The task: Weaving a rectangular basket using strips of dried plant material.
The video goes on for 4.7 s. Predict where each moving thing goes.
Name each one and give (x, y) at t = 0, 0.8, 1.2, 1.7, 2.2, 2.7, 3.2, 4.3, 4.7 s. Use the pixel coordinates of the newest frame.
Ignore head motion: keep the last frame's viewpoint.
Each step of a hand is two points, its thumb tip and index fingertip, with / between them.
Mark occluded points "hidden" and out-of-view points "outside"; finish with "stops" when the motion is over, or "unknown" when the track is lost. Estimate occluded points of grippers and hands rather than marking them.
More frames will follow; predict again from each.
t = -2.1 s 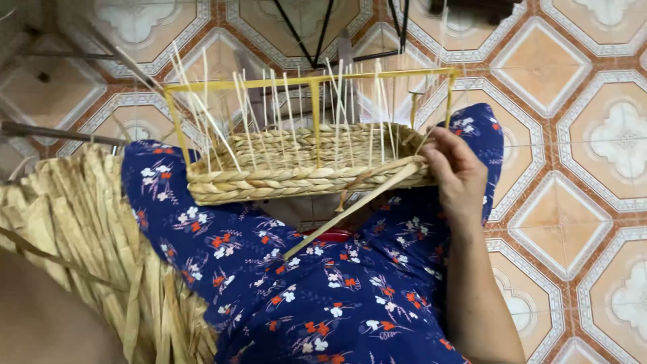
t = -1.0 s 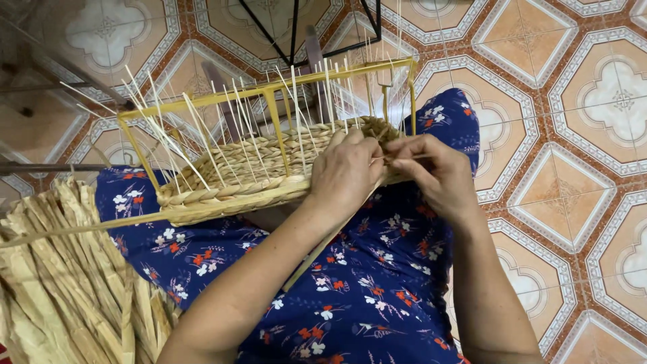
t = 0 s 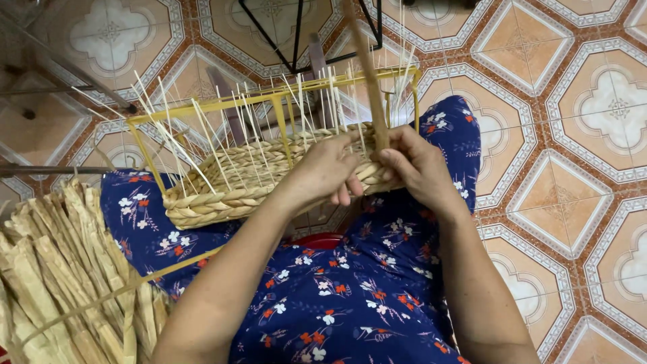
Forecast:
long dried plant strip: (152, 277) (179, 215) (194, 182) (313, 64) (176, 222) (199, 235) (175, 239) (209, 270) (186, 184)
left hand: (357, 157)/(362, 143) (360, 196)/(347, 170) (330, 177)/(324, 164) (356, 151)/(362, 148) (350, 178)/(355, 153) (352, 203)/(345, 159) (318, 169)/(313, 154) (341, 193)/(328, 170) (321, 183)/(320, 163)
right hand: (384, 152)/(381, 145) (384, 140)/(381, 140) (353, 172)/(350, 155) (373, 154)/(372, 148) (362, 167)/(350, 159) (359, 152)/(359, 153) (341, 170)/(341, 157) (349, 149)/(349, 151) (346, 164)/(341, 154)

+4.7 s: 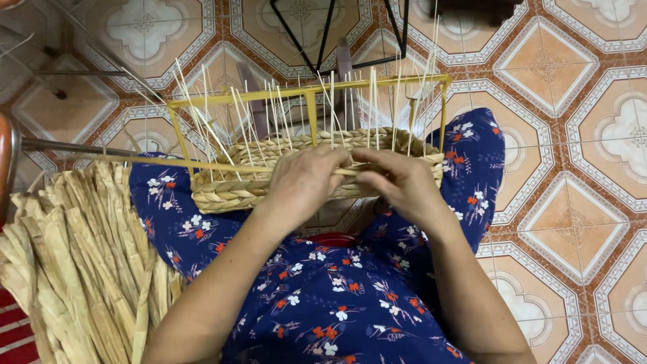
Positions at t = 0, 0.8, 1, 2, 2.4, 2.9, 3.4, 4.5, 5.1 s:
short dried plant strip: hidden (338, 188) (342, 186) (331, 199) (330, 200) (334, 173) (338, 146) (317, 172) (308, 177)
long dried plant strip: (207, 166) (315, 80) (326, 76) (255, 87) (213, 180) (213, 222) (208, 239) (271, 232) (271, 232)
left hand: (340, 180)/(341, 161) (346, 152)/(352, 141) (344, 143)/(346, 151) (325, 144)/(320, 149) (285, 192)/(293, 213) (326, 189)/(331, 173) (324, 161)/(329, 157) (287, 172)/(282, 170) (281, 182)/(277, 181)
right hand: (368, 164)/(364, 153) (366, 157)/(368, 153) (365, 154)/(367, 145) (358, 168)/(350, 153) (352, 156)/(357, 158) (362, 155)/(356, 144) (345, 161)/(345, 156) (374, 198)/(375, 152) (374, 199)/(376, 166)

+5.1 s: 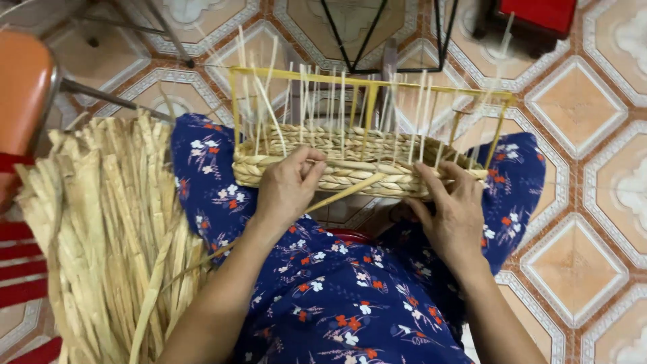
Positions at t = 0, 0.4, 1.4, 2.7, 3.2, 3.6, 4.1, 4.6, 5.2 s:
long dried plant strip: (313, 206) (313, 206) (313, 206) (263, 227) (354, 117) (407, 61) (384, 101) (287, 173) hidden
wide dried plant strip: hidden hidden hidden (245, 178) (234, 176) (243, 181) (263, 192) (288, 216) (243, 193)
left hand: (321, 164)/(317, 162) (178, 151)/(179, 145) unknown
right hand: (410, 199)/(421, 165) (415, 179)/(413, 163) (392, 164)/(394, 139) (397, 138)/(399, 140) (376, 155)/(383, 148) (378, 151)/(382, 150) (392, 148)/(380, 138) (400, 142)/(386, 130) (404, 143)/(394, 130)

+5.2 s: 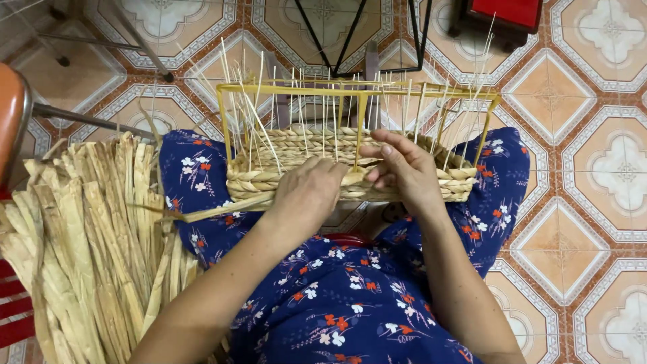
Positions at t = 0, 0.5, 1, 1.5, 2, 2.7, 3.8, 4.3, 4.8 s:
wide dried plant strip: (227, 208) (202, 171) (259, 142) (203, 155) (204, 167) (177, 150) (196, 169) (235, 118) (156, 118)
left hand: (333, 186)/(338, 172) (321, 175)/(329, 162) (339, 163)/(333, 175) (340, 178)/(339, 142) (327, 211)/(321, 178) (280, 184)/(270, 172) (290, 197)/(310, 162) (281, 173)/(270, 161) (314, 155)/(324, 155)
right hand: (387, 147)/(376, 134) (344, 183)/(341, 168) (351, 167)/(354, 159) (342, 175)/(334, 163) (345, 154)/(343, 153) (324, 171)/(326, 163) (344, 149)/(341, 151) (315, 165)/(319, 162) (324, 160)/(322, 157)

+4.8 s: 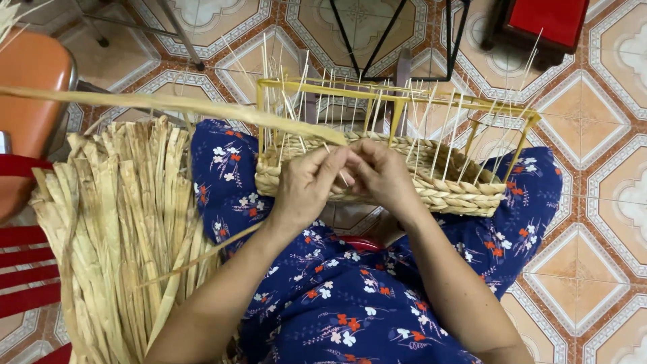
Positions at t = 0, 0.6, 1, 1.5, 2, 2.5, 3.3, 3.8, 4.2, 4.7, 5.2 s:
woven basket with yellow frame: (387, 155) (383, 155) (385, 156) (391, 158) (391, 157) (391, 159) (397, 154) (407, 155) stops
wide dried plant strip: (192, 106) (207, 185) (169, 190) (189, 183) (184, 209) (285, 221) (280, 253) (280, 253) (286, 248) (293, 241) (295, 245)
left hand: (344, 156)/(353, 156) (327, 206)/(323, 168) (304, 171)/(294, 155) (339, 160)/(335, 158) (295, 179)/(282, 173) (279, 250)/(263, 242) (146, 127)/(135, 124) (297, 195)/(307, 192) (342, 194)/(346, 188) (336, 179)/(334, 170) (340, 181)/(336, 177)
right hand: (349, 161)/(347, 159) (345, 153)/(344, 155) (325, 173)/(324, 163) (338, 159)/(337, 155) (328, 159)/(333, 161) (333, 160)/(335, 157) (499, 164)/(528, 141) (531, 157)/(545, 131) (464, 166)/(464, 151) (364, 180)/(366, 177) (352, 173)/(357, 169)

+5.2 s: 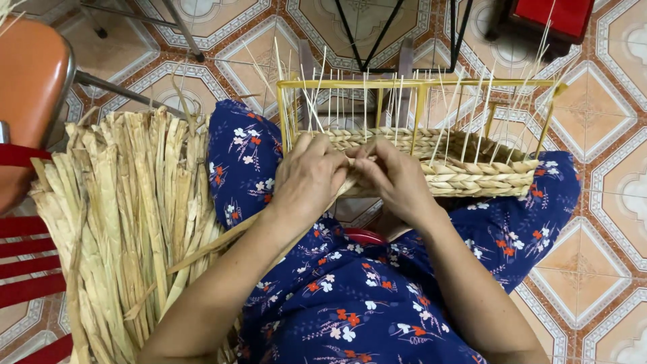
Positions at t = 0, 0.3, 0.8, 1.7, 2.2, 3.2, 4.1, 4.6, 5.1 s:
tapered dried plant strip: (222, 241) (227, 232) (188, 150) (191, 152) (173, 170) (153, 146) (209, 193) (222, 183) (169, 214)
left hand: (345, 173)/(340, 169) (316, 194)/(333, 158) (308, 161)/(301, 142) (321, 183)/(306, 161) (293, 176)/(307, 169) (309, 163)/(310, 117) (301, 210)/(294, 174) (197, 199)/(199, 187) (306, 146)/(311, 148)
right hand: (357, 165)/(362, 161) (351, 144)/(356, 146) (335, 162)/(339, 159) (338, 154)/(340, 155) (321, 178)/(314, 161) (319, 153)/(319, 146) (319, 152)/(319, 145) (308, 184)/(300, 162) (317, 160)/(317, 153)

